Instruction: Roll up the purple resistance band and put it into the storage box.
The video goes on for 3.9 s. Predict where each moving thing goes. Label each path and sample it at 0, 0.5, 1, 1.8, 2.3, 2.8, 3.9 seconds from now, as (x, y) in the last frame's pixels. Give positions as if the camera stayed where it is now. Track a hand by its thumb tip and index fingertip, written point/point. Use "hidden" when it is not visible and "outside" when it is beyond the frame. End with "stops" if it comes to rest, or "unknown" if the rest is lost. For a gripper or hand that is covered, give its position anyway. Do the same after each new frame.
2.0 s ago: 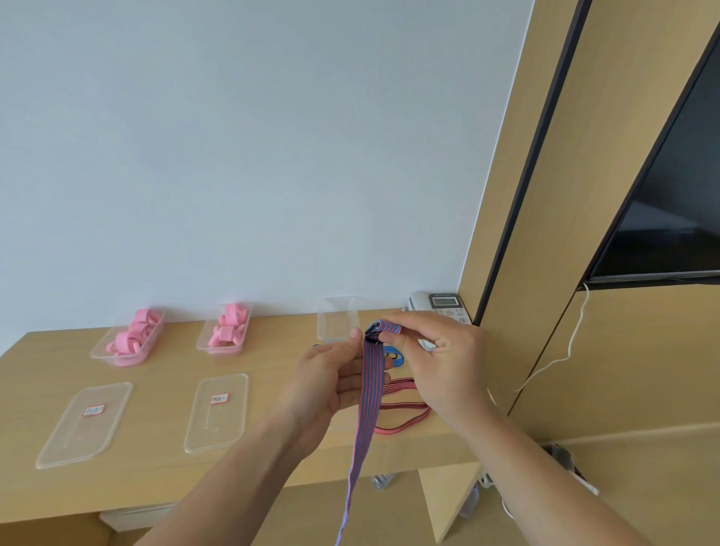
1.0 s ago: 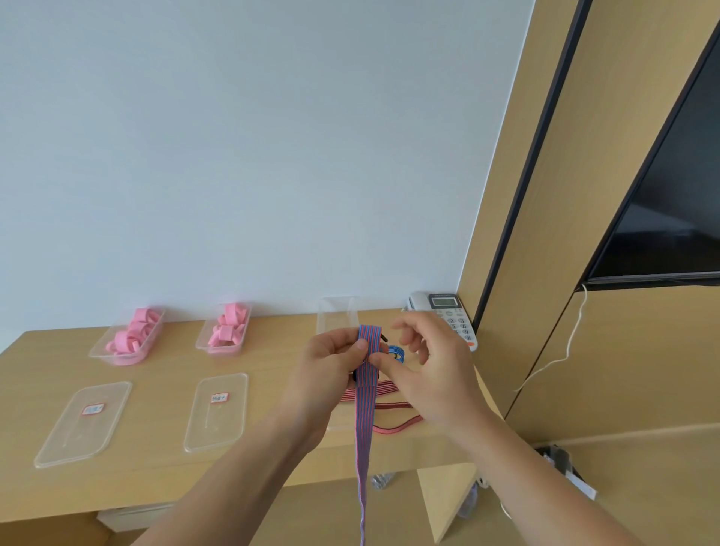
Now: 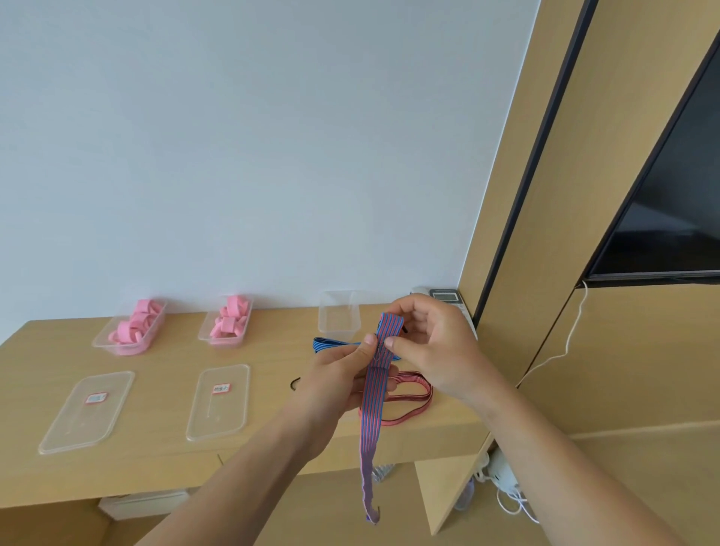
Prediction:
purple striped resistance band: (378, 365) (373, 357) (357, 355) (363, 349) (369, 347) (372, 335) (362, 353)
left hand: (372, 335)/(392, 357) (367, 318)/(385, 349) (358, 319)/(377, 324) (360, 323)/(378, 320) (369, 317)/(376, 323) (362, 312)/(383, 330) (362, 310)/(381, 323)
right hand: (387, 340)/(385, 319) (386, 328)/(381, 312) (369, 338)/(366, 323) (367, 330)/(375, 287) (377, 324)/(371, 302) (381, 309)/(378, 285) (367, 354)/(363, 337)

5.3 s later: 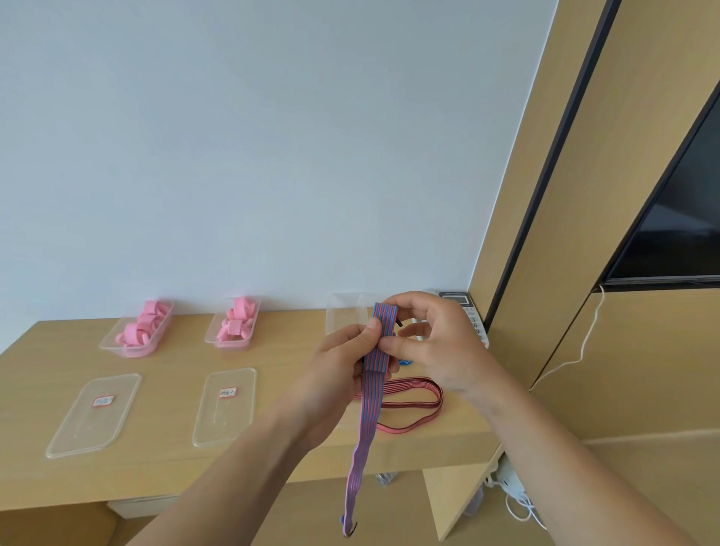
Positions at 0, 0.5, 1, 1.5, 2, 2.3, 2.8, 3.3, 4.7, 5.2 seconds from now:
purple striped resistance band: (378, 356) (385, 348) (387, 359) (374, 364) (371, 369) (382, 370) (391, 361) (393, 355) (374, 379) (385, 385)
left hand: (377, 322)/(394, 343) (373, 326)/(401, 339) (378, 320)/(407, 356) (376, 321)/(393, 331) (372, 339)/(387, 335) (391, 345)/(398, 336) (380, 333)/(404, 350) (384, 329)/(404, 365) (375, 355)/(388, 353) (383, 369)/(380, 331)
right hand: (381, 343)/(378, 315) (387, 332)/(389, 302) (393, 332)/(396, 307) (379, 367)/(376, 345) (380, 356)/(383, 311) (383, 363)/(386, 320) (396, 350)/(399, 316) (398, 342)/(400, 307) (379, 392)/(387, 387) (385, 384)/(382, 332)

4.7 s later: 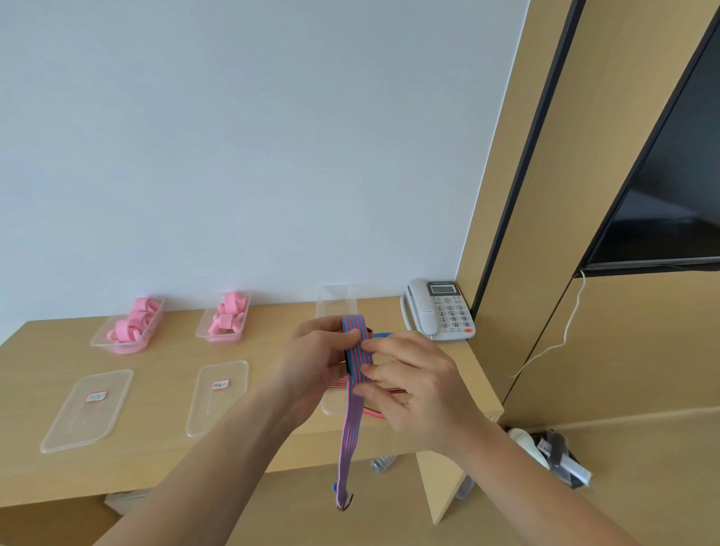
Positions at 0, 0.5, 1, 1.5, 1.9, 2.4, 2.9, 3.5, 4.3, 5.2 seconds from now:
purple striped resistance band: (357, 360) (367, 366) (367, 364) (373, 348) (372, 339) (358, 353) (353, 333) (367, 340) (374, 325) (356, 344)
left hand: (358, 338)/(371, 336) (366, 351)/(363, 315) (376, 334)/(379, 326) (362, 321)/(386, 346) (360, 325)/(387, 351) (357, 301)/(381, 327) (359, 300)/(372, 310) (373, 298)/(378, 304) (355, 302)/(387, 330) (352, 307)/(374, 336)
right hand: (361, 371)/(369, 366) (367, 364)/(363, 315) (369, 361)/(355, 310) (376, 338)/(365, 296) (378, 327)/(373, 284) (370, 333)/(362, 310) (363, 336)/(361, 331) (373, 334)/(364, 297) (383, 314)/(380, 272) (370, 337)/(366, 323)

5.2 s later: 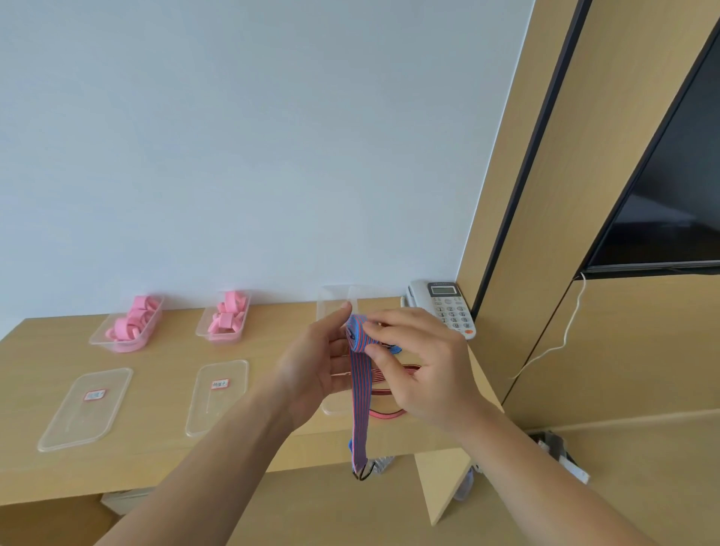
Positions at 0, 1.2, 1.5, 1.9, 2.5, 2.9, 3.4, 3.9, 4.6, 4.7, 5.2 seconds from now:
purple striped resistance band: (360, 344) (372, 354) (373, 349) (378, 334) (372, 337) (370, 358) (369, 355) (379, 358) (381, 340) (383, 333) (383, 332)
left hand: (356, 308)/(378, 337) (375, 330)/(379, 322) (380, 319)/(386, 335) (375, 311)/(392, 337) (364, 308)/(392, 341) (369, 321)/(384, 340) (370, 337)/(383, 324) (385, 330)/(397, 330) (376, 309)/(399, 332) (376, 309)/(395, 329) (375, 307)/(395, 326)
right hand: (374, 337)/(370, 323) (370, 352)/(365, 305) (372, 344)/(366, 297) (377, 326)/(378, 279) (383, 323)/(381, 300) (378, 358)/(374, 354) (373, 351)/(382, 311) (375, 361)/(370, 311) (378, 340)/(377, 293) (380, 334)/(381, 286) (383, 336)/(382, 291)

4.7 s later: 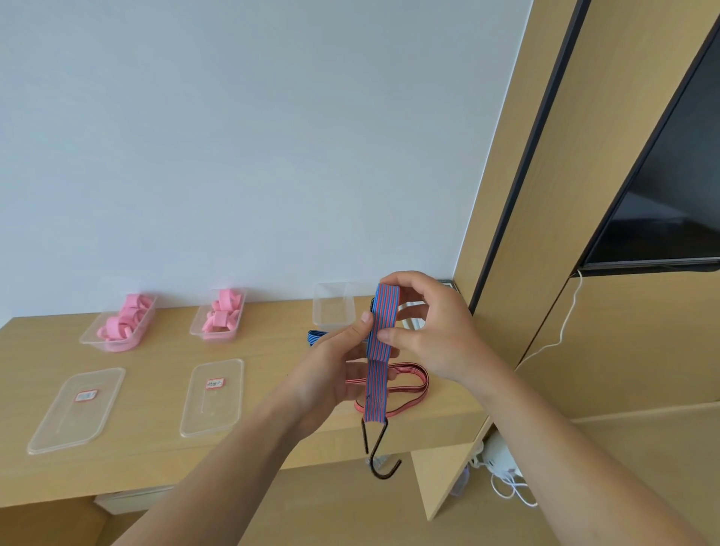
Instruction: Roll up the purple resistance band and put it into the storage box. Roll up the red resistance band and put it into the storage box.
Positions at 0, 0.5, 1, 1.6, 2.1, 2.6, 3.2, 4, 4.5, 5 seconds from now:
purple striped resistance band: (381, 333) (381, 332) (372, 353) (327, 366) (278, 388) (300, 324) (326, 298) stops
red striped resistance band: (398, 387) (398, 387) (398, 387) (398, 387) (398, 387) (398, 387) (398, 387) (398, 387) (398, 387) (354, 323)
left hand: (374, 309)/(394, 329) (373, 307)/(394, 326) (372, 322)/(377, 329) (325, 353)/(319, 329) (276, 391)/(282, 347) (299, 323)/(298, 311) (316, 307)/(309, 308) (314, 309)/(315, 309) (312, 350)/(314, 338) (332, 386)/(332, 376)
right hand: (379, 334)/(380, 285) (382, 337)/(381, 291) (375, 368)/(379, 346) (341, 404)/(339, 374) (268, 404)/(277, 371) (294, 333)/(294, 318) (321, 298)/(326, 292) (321, 302)/(323, 306) (369, 326)/(370, 321) (398, 384)/(392, 357)

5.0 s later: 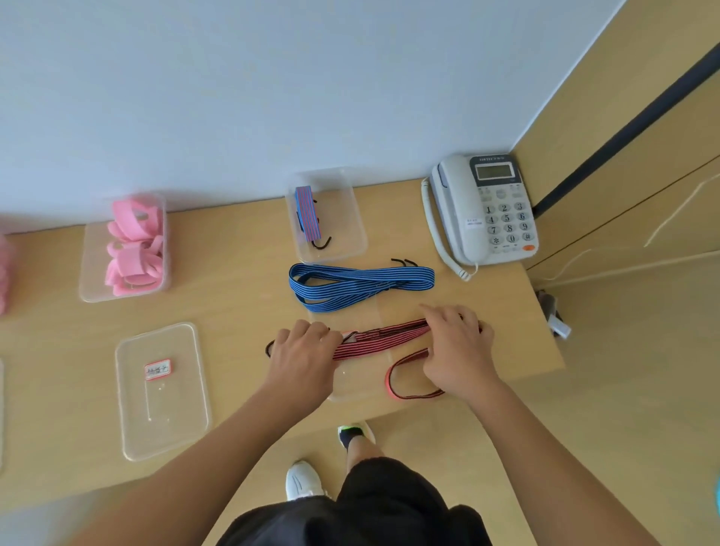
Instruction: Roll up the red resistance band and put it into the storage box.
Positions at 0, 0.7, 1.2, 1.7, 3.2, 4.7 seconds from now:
red striped resistance band: (388, 341) (375, 382) outside outside hidden outside
left hand: (337, 357)/(335, 336) (325, 382)/(327, 361) (278, 429)/(265, 439) (250, 444)/(215, 392) (511, 505)/(505, 325) (410, 357)/(501, 364)
right hand: (434, 351)/(422, 304) (420, 380)/(401, 368) (350, 511)/(326, 500) (303, 357)/(270, 380) (544, 331)/(507, 359) (488, 366)/(520, 399)

